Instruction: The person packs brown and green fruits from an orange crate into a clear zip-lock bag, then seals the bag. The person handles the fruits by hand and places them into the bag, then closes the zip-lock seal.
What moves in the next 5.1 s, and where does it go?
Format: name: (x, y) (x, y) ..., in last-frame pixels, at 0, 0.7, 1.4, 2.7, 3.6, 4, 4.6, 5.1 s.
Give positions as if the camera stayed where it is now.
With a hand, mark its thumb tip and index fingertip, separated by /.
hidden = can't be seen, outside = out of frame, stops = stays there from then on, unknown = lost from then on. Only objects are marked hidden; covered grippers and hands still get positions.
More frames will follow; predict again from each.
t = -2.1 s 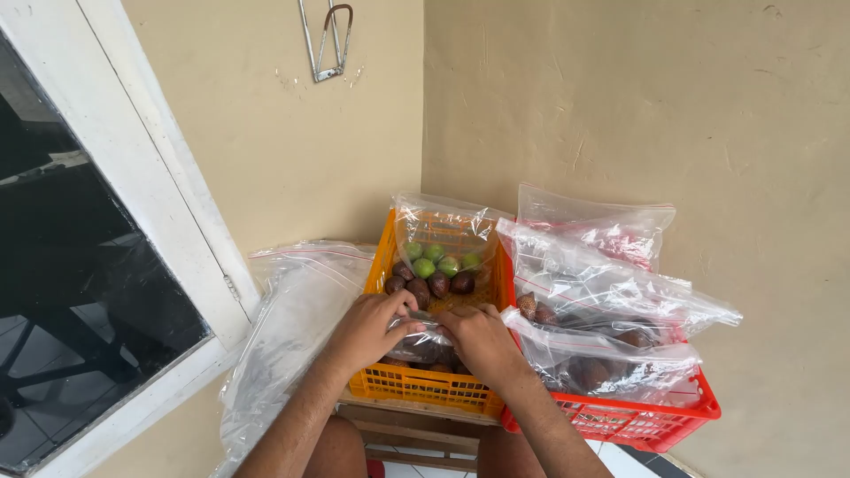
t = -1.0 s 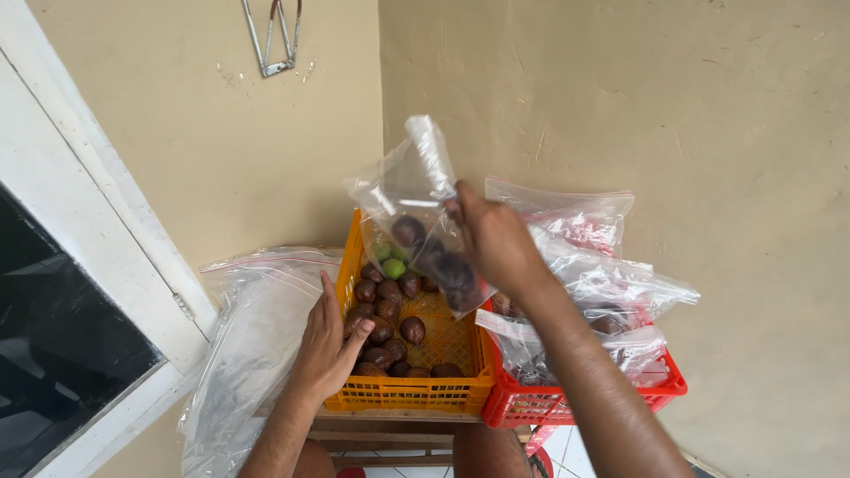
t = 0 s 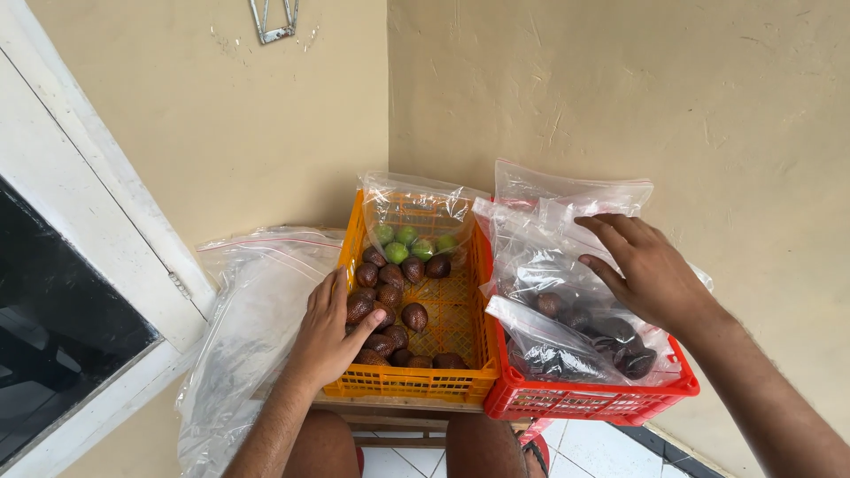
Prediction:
empty clear zip-lock bag: (256, 319) (256, 319) (256, 319) (269, 299) (309, 151) (417, 271) (391, 305) (401, 313)
left hand: (381, 311)/(340, 269) (381, 313)/(341, 270) (375, 314)/(341, 271) (280, 320)/(266, 311) (220, 184)/(245, 171) (327, 258)/(367, 251) (404, 347)/(411, 345) (401, 353)/(411, 344)
right hand: (585, 261)/(578, 221) (503, 392)/(473, 355) (453, 376)/(427, 362) (520, 321)/(498, 312) (519, 322)/(498, 313) (487, 324)/(472, 298) (438, 345)/(420, 319) (464, 335)/(487, 294)

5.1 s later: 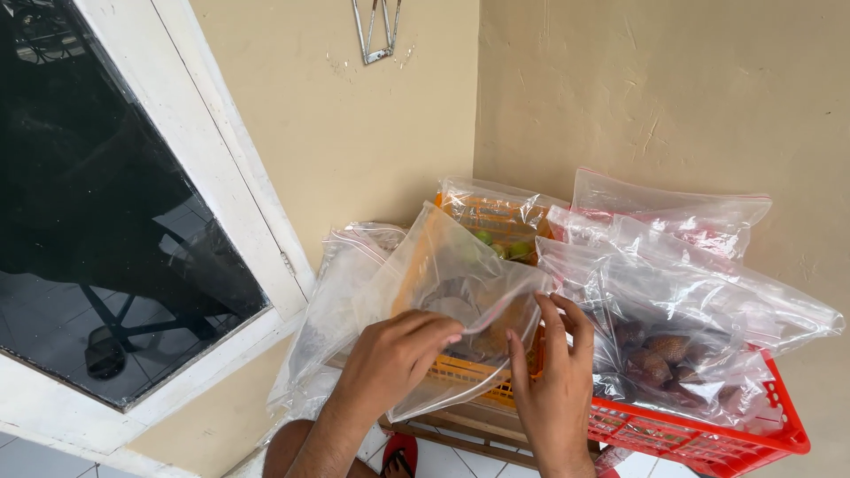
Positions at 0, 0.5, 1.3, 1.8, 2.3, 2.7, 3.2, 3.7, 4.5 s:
empty clear zip-lock bag: (452, 303) (439, 310) (441, 288) (508, 268) (478, 285) (464, 287) (453, 306) (443, 327) (450, 320)
left hand: (449, 341)/(459, 334) (424, 363)/(404, 322) (360, 311)/(362, 313) (399, 302)/(401, 297) (382, 328)/(392, 320) (379, 329)/(388, 329) (369, 317)/(375, 333) (345, 308)/(342, 313) (349, 331)/(358, 313)
right hand: (513, 334)/(539, 296) (518, 335)/(530, 343) (531, 330)/(528, 327) (600, 328)/(597, 329) (563, 333)/(554, 331) (558, 332)/(547, 324) (514, 339)/(506, 323) (497, 352)/(484, 358) (529, 342)/(532, 327)

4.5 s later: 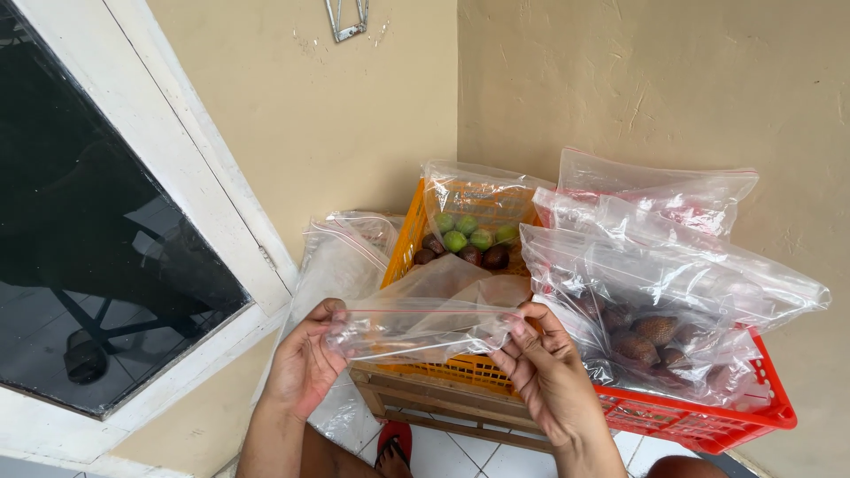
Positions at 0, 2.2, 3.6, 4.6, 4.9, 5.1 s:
empty clear zip-lock bag: (436, 312) (439, 286) (434, 318) (420, 338) (425, 349) (436, 340)
left hand: (331, 327)/(339, 308) (341, 347)/(323, 321) (334, 360)/(338, 357) (328, 340)/(327, 342) (336, 335)/(336, 337) (339, 335)/(336, 337)
right hand: (518, 330)/(520, 316) (501, 341)/(499, 346) (533, 391)/(526, 354) (501, 431)/(496, 413) (512, 429)/(500, 414) (520, 389)/(494, 366)

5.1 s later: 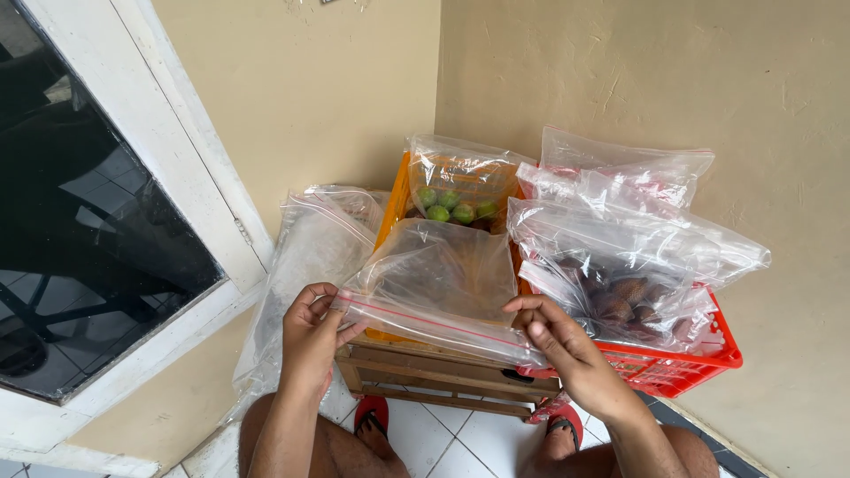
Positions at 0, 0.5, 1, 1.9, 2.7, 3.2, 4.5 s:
empty clear zip-lock bag: (445, 292) (450, 279) (449, 294) (458, 328) (456, 331) (444, 343) (447, 320)
left hand: (345, 292)/(341, 295) (364, 323)/(366, 308) (377, 319)/(360, 322) (366, 342)/(370, 345) (360, 347)/(368, 333) (364, 386)/(365, 371) (358, 364)/(366, 354)
right hand: (528, 331)/(502, 313) (538, 292)/(528, 281) (544, 348)/(546, 330) (563, 376)/(550, 347) (585, 375)/(580, 356) (542, 389)/(522, 360) (522, 363)/(519, 353)

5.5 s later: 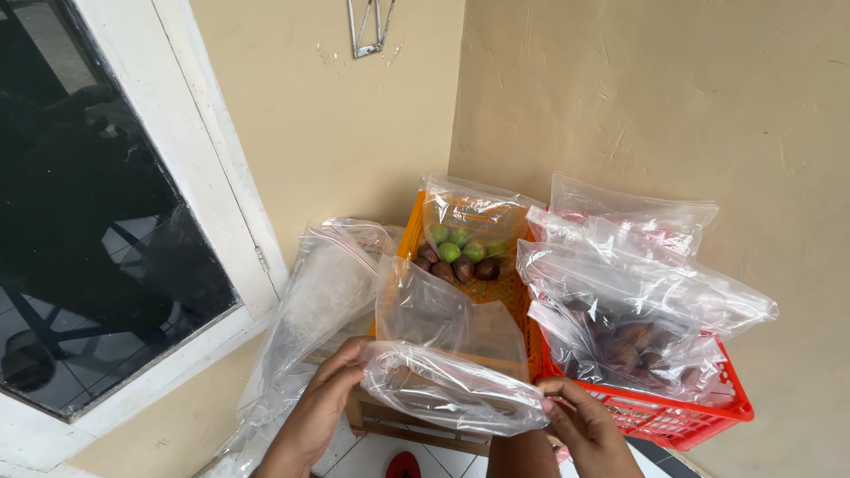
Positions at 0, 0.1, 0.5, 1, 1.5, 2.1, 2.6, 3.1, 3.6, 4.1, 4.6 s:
empty clear zip-lock bag: (452, 352) (464, 346) (466, 364) (456, 359) (472, 373) (479, 386) (457, 368) (470, 364) (451, 374) (460, 353) (456, 395)
left hand: (361, 367)/(386, 350) (372, 368)/(385, 357) (383, 370)/(390, 346) (376, 381)/(379, 354) (397, 411)/(393, 369) (437, 435)/(411, 397) (393, 379)/(386, 382) (391, 365)/(390, 371) (369, 383)/(367, 397) (388, 392)/(382, 379) (364, 397)/(373, 388)
right hand: (544, 402)/(533, 398) (562, 398)/(550, 389) (555, 412)/(557, 381) (546, 400)/(548, 398) (566, 433)/(571, 398) (576, 404)/(562, 412) (504, 434)/(532, 395) (562, 406)/(554, 365) (527, 407)/(532, 393) (553, 419)/(552, 399) (539, 428)/(531, 407)

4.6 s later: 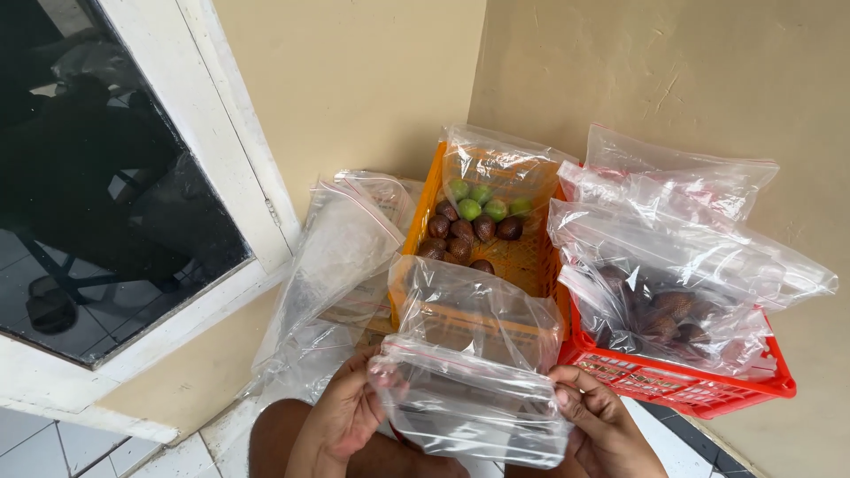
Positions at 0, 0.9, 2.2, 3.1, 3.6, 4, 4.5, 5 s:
empty clear zip-lock bag: (474, 361) (485, 336) (481, 354) (498, 350) (491, 377) (499, 368) (495, 356) (491, 359)
left hand: (379, 360)/(389, 351) (392, 357)/(401, 345) (398, 375)/(404, 364) (394, 361)/(403, 338) (401, 385)/(402, 338) (411, 357)/(436, 364) (453, 385)/(443, 287) (404, 336)/(410, 318)
right hand: (560, 397)/(551, 375) (587, 370)/(599, 370) (572, 402)/(560, 374) (617, 379)/(603, 364) (596, 388)/(584, 363) (588, 363)/(582, 363) (569, 373)/(543, 364) (588, 374)/(577, 358)

